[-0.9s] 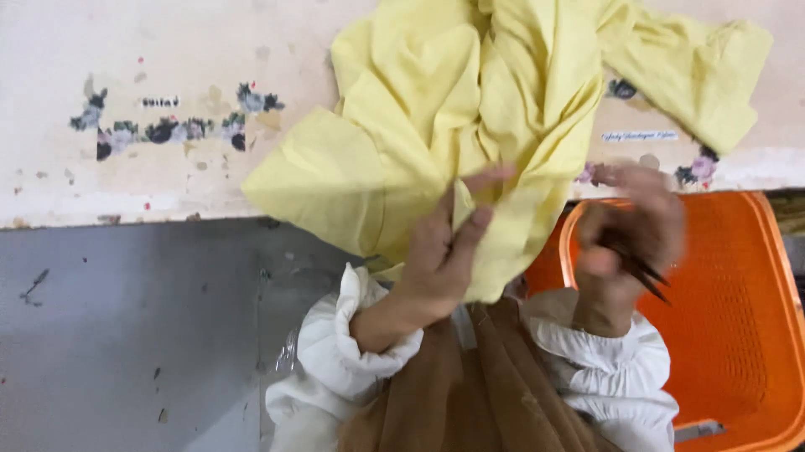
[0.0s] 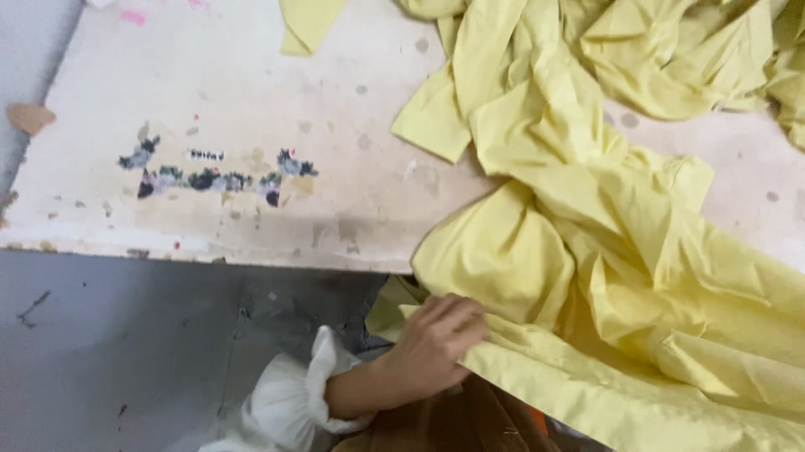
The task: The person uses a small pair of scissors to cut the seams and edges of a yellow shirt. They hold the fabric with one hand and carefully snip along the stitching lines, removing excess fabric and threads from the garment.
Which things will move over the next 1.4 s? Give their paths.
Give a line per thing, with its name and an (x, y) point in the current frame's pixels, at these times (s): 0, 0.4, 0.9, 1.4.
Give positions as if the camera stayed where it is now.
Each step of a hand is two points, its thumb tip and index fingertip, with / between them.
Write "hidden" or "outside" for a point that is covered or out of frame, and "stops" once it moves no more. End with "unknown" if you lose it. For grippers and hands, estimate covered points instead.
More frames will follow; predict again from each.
yellow shirt: (616, 295) (594, 89) (486, 7) (461, 149)
small dark scissors: hidden hidden (484, 134) (469, 230)
left hand: (467, 352)/(490, 333) (333, 147)/(376, 36) outside (398, 150)/(403, 171)

